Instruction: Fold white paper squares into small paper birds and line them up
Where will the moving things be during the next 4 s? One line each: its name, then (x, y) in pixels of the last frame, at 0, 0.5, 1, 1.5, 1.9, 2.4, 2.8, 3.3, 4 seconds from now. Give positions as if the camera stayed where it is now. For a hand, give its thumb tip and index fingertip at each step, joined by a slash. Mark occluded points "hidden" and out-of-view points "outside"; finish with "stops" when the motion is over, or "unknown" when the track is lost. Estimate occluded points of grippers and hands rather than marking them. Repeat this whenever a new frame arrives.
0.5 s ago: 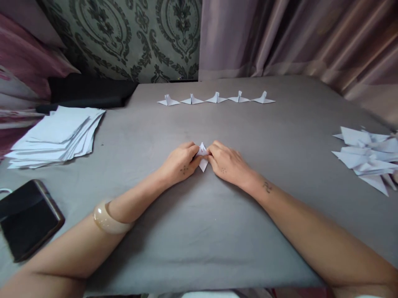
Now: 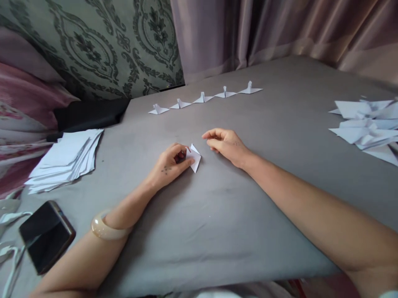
right hand: (209, 144)/(203, 140) (205, 151)/(201, 149) (204, 155)/(199, 154) (204, 154)/(199, 155) (200, 155)/(197, 155) (188, 148)/(196, 156) (189, 147)/(198, 155) (187, 148)/(199, 156) (192, 151)/(201, 158)

